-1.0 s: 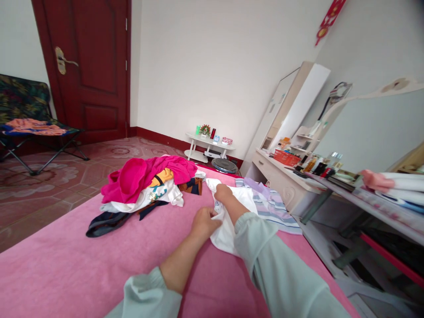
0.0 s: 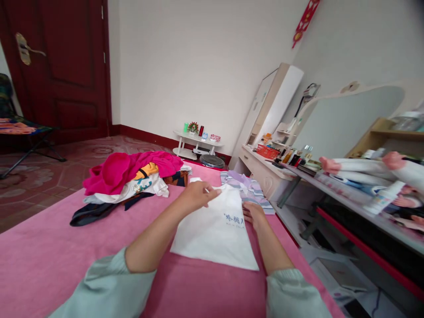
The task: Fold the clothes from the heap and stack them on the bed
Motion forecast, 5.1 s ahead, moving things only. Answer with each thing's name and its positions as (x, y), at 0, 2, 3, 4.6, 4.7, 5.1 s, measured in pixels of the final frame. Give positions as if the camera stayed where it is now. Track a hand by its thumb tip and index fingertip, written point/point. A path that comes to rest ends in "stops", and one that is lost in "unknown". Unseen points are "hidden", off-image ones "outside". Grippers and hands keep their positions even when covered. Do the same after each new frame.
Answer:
white T-shirt with blue lettering: (215, 227) (240, 201) (243, 186) (241, 183) (239, 182) (237, 187)
left hand: (219, 193)/(213, 198) (200, 207)/(204, 202) (202, 208)/(206, 205) stops
right hand: (242, 200)/(240, 201) (246, 183)/(242, 179) (246, 179)/(246, 177) (226, 184)/(229, 178) (226, 178)/(226, 176) (245, 176)/(248, 174)

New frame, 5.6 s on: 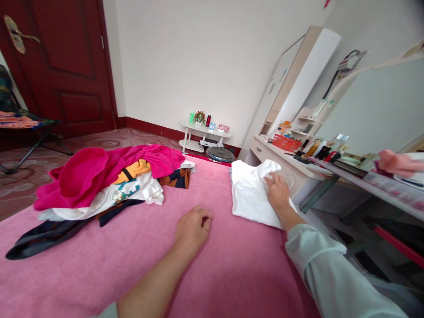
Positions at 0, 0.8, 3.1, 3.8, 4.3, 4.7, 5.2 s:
magenta shirt: (99, 171) (99, 171) (99, 171) (116, 163) (156, 210) (194, 204) (210, 212)
right hand: (272, 185)/(266, 177) (238, 185)/(241, 179) unknown

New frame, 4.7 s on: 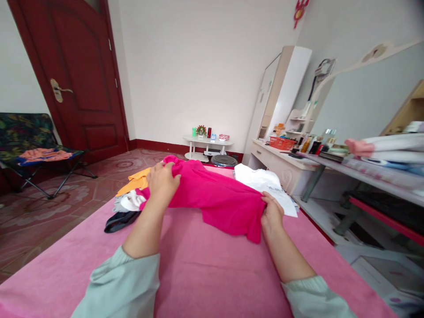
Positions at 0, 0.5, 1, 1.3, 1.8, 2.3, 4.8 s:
magenta shirt: (209, 194) (221, 201) (216, 198) (213, 196) (228, 182) (225, 207) hidden
left hand: (180, 175)/(175, 166) (195, 197)/(188, 180) (185, 177)/(185, 176) (181, 163)/(179, 160) (191, 152)/(187, 148) (189, 161)/(191, 155) unknown
right hand: (261, 196)/(263, 193) (274, 199)/(276, 193) (230, 209)/(226, 197) (229, 212)/(229, 213) (278, 173)/(284, 172) (252, 180)/(260, 167) unknown

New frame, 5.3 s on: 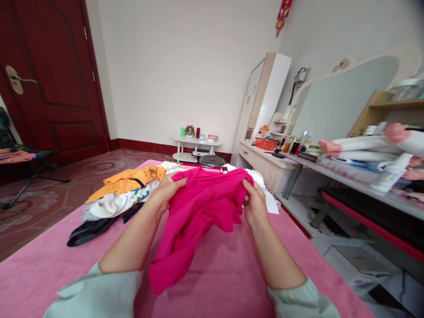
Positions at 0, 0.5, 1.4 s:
magenta shirt: (202, 208) (199, 256) (206, 210)
left hand: (194, 174)/(190, 173) (171, 193)/(175, 186) (228, 299)/(240, 286)
right hand: (240, 181)/(240, 181) (243, 207)/(242, 205) unknown

